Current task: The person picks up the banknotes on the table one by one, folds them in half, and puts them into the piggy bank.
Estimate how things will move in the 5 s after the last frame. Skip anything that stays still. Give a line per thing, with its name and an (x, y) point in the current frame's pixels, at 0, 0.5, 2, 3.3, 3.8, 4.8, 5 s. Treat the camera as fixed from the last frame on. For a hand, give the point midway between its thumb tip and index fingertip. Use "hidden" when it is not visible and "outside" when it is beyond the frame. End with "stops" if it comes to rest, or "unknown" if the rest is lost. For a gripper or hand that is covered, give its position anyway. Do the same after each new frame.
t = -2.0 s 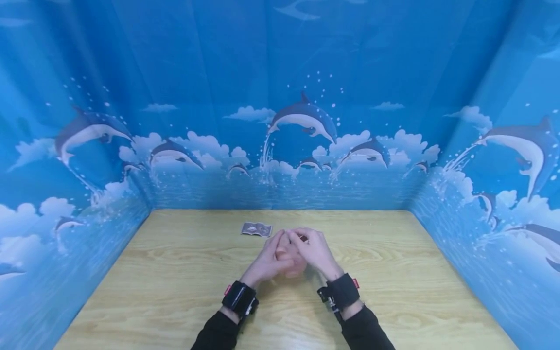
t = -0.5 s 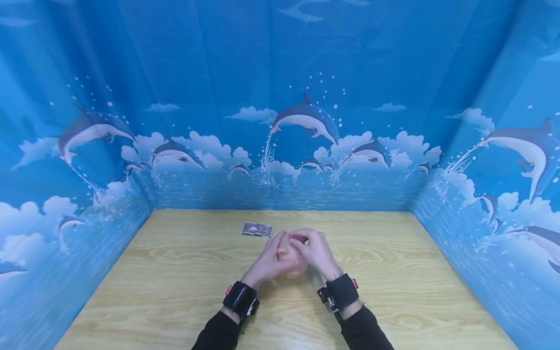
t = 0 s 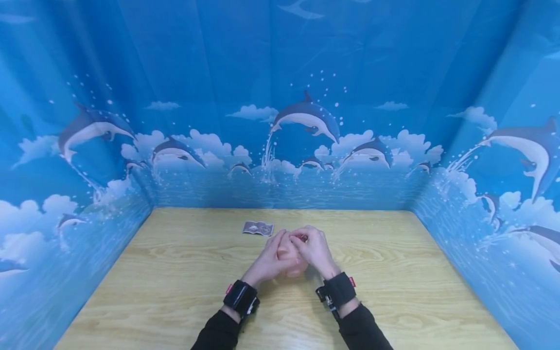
purple-gray banknote: (257, 228) (257, 228) (257, 228) (262, 232) (262, 239) (254, 251) (252, 250)
left hand: (290, 245) (290, 244) (260, 237) (258, 238) (260, 234) (252, 250) (249, 248)
right hand: (289, 236) (292, 237) (272, 258) (269, 264) stops

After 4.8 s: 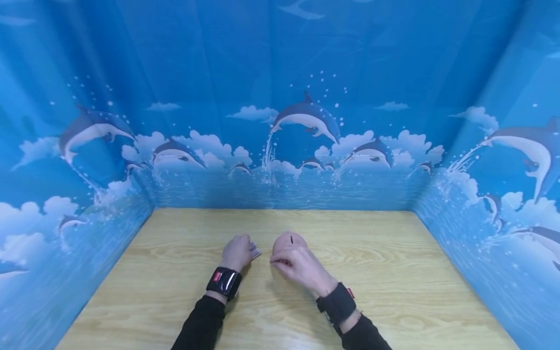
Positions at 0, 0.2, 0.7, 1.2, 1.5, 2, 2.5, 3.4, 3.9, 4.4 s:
purple-gray banknote: (255, 252) (252, 251) (249, 246) (252, 242) (255, 241) (259, 239) (266, 243) (277, 245) (277, 241) (278, 240)
left hand: (252, 251) (250, 249) (248, 243) (250, 241) (252, 241) (257, 242) (265, 246) (274, 244) stops
right hand: (270, 264) (270, 264) (270, 263) (271, 263) (273, 260) (276, 252) (276, 246) stops

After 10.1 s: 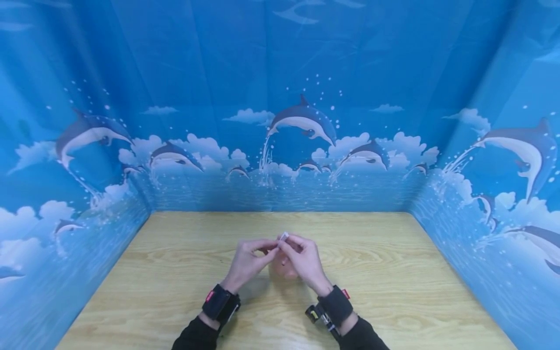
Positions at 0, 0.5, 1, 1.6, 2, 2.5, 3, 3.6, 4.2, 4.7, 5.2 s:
purple-gray banknote: (283, 237) (286, 236) (298, 232) (302, 232) (300, 233) (298, 233) (295, 234) (292, 235) (289, 235) hidden hidden
left hand: (278, 247) (280, 246) (279, 245) (281, 244) (286, 245) (291, 246) stops
right hand: (276, 242) (278, 241) (291, 235) (295, 235) (293, 238) (292, 238) (290, 237) (288, 239) (286, 237) stops

